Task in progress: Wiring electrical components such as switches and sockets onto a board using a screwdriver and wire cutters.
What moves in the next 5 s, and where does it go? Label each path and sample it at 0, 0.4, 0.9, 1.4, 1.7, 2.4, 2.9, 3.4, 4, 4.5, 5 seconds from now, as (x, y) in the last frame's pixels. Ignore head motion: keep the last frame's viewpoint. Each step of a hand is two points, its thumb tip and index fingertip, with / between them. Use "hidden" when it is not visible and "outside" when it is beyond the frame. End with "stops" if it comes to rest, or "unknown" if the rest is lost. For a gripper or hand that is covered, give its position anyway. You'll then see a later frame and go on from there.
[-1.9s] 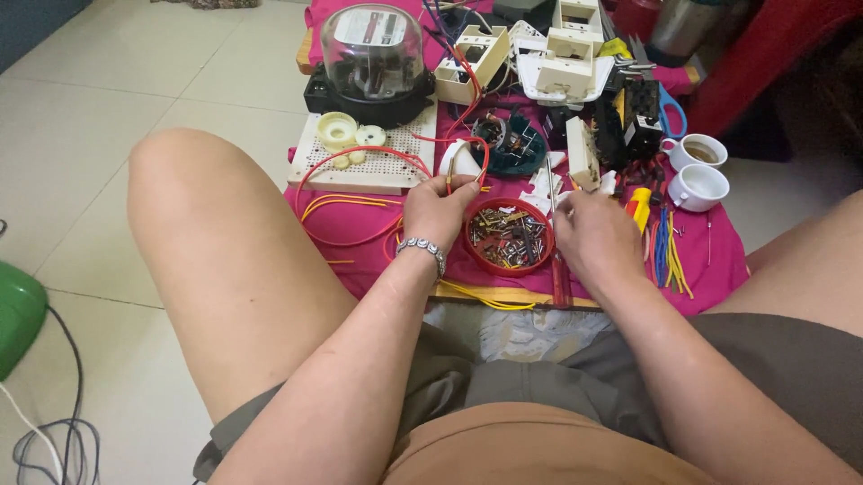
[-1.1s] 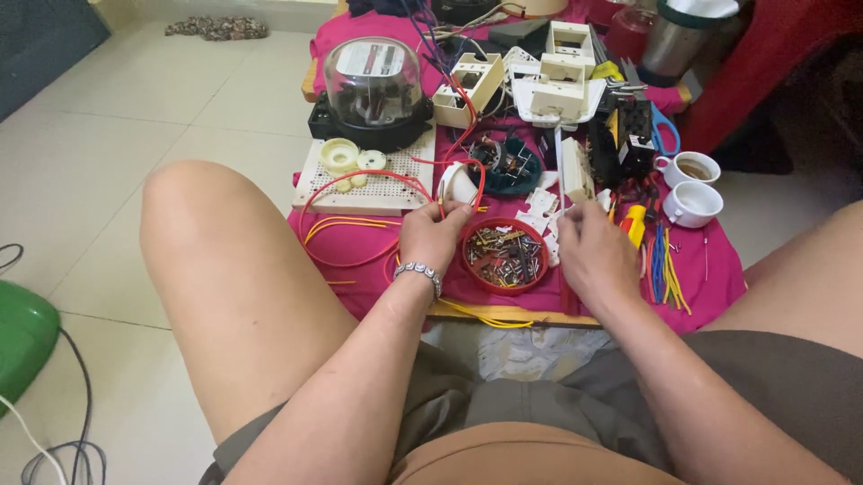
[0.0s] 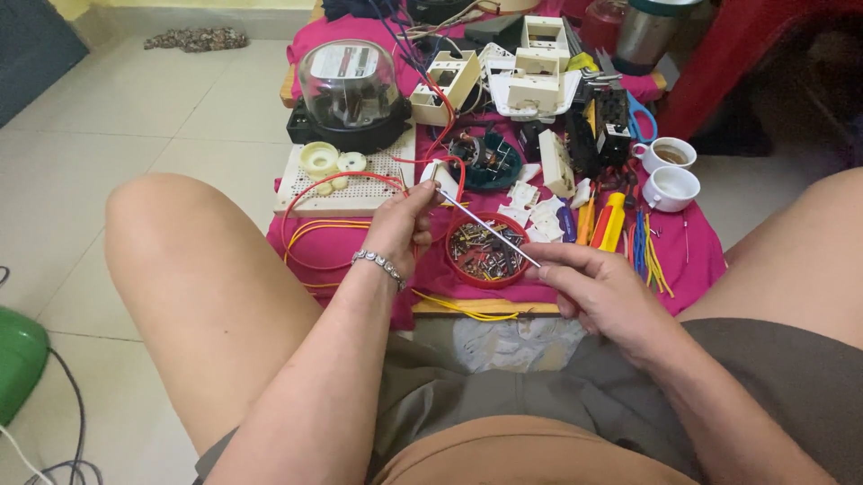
long red-handled screwdriver: (527, 257) (529, 259) (532, 258) (540, 263) (534, 262) (533, 278) stops
left hand: (428, 183)/(431, 185) (431, 181)/(435, 188) (435, 179)/(430, 188) (440, 185)/(427, 192) (448, 190)/(427, 198) (455, 200)/(440, 207) (458, 205)/(450, 212) (466, 213)/(458, 219) stops
right hand: (544, 273)/(531, 248) (544, 273)/(530, 247) (547, 265)/(530, 247) (546, 279)/(535, 265) (552, 268)/(538, 288) (543, 289)/(535, 306) (544, 280)/(534, 296) (543, 280)/(534, 300) (545, 282)/(539, 287) (538, 286)/(539, 287) (539, 280)/(530, 288)

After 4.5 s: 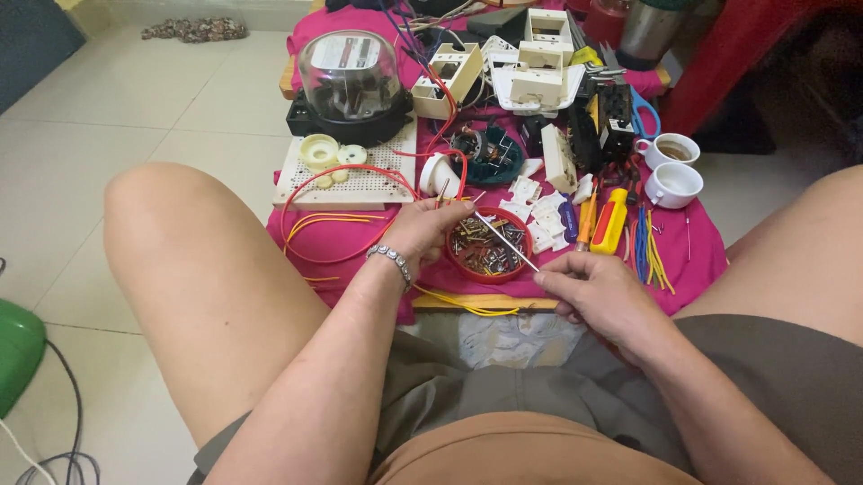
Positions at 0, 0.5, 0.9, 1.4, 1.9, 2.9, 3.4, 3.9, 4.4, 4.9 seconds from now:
long red-handled screwdriver: (537, 269) (534, 272) (534, 271) (531, 269) (531, 267) (531, 267) (546, 268) (556, 274) (539, 259) (523, 270)
left hand: (473, 207)/(457, 215) (476, 205)/(461, 214) (477, 205)/(463, 214) (475, 207)/(467, 213) (474, 207)/(468, 211) (475, 210)/(470, 212) (465, 215)/(459, 215) (455, 214)/(447, 201) (442, 206)/(437, 195) (440, 194)/(434, 187)
right hand: (542, 281)/(542, 282) (543, 275)/(534, 283) (540, 276)/(536, 285) (542, 273)/(531, 282) (539, 274)/(526, 282) (535, 271)/(524, 280) (544, 275)/(535, 273) (544, 285)/(541, 275) (541, 266)/(539, 257) (527, 279)/(518, 260)

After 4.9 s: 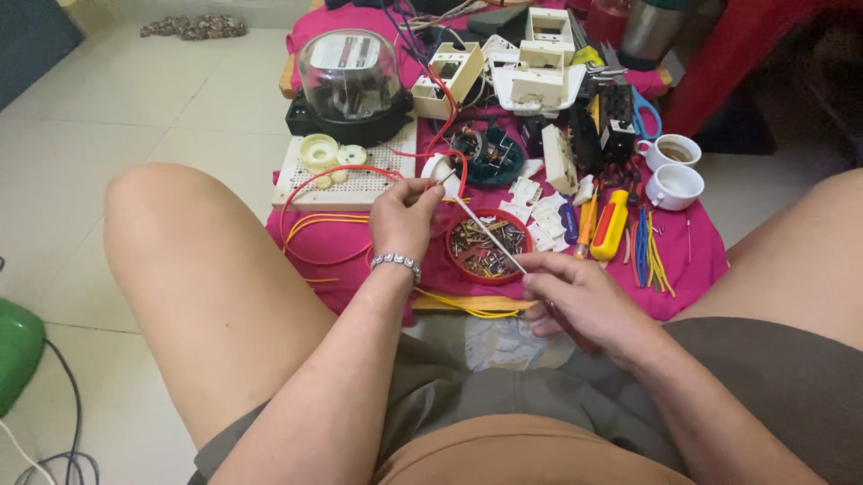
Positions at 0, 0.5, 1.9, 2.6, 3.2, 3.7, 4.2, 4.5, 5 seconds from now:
left hand: (440, 194)/(434, 187) (444, 190)/(437, 198) (443, 174)/(446, 184) (448, 180)/(451, 187) (449, 176)/(453, 185) (448, 171)/(450, 183) (449, 175)/(451, 187) stops
right hand: (527, 280)/(518, 261) (522, 283)/(512, 263) (527, 273)/(509, 260) (537, 264)/(519, 272) stops

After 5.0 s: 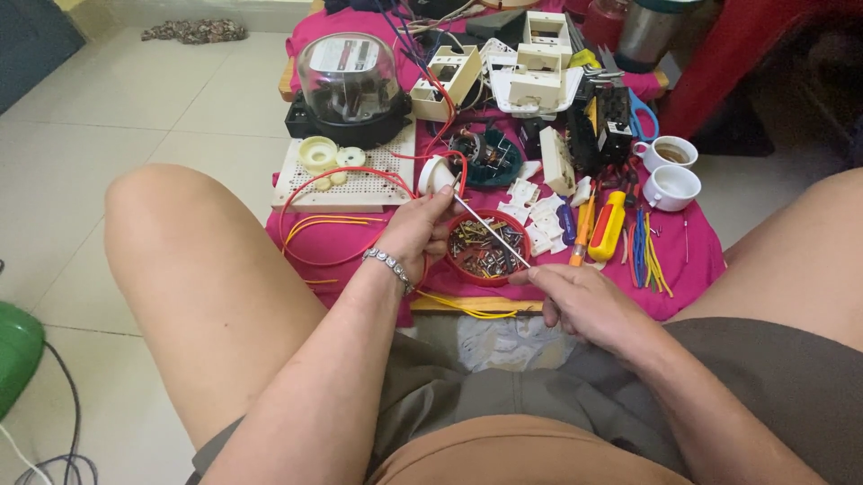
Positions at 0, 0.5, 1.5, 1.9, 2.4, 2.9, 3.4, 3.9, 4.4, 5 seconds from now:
left hand: (448, 184)/(450, 198) (451, 187)/(449, 197) (442, 173)/(436, 182) (443, 177)/(437, 185) (440, 179)/(434, 188) (445, 186)/(439, 196) (452, 186)/(444, 195) (461, 187)/(450, 199) (462, 188)/(450, 199) (463, 192)/(455, 192)
right hand: (538, 271)/(519, 283) (538, 273)/(522, 286) (538, 270)/(519, 258) (540, 278)/(525, 259) (540, 266)/(524, 261) (538, 272)/(525, 291) (533, 284)/(532, 284) (532, 282)/(533, 279) stops

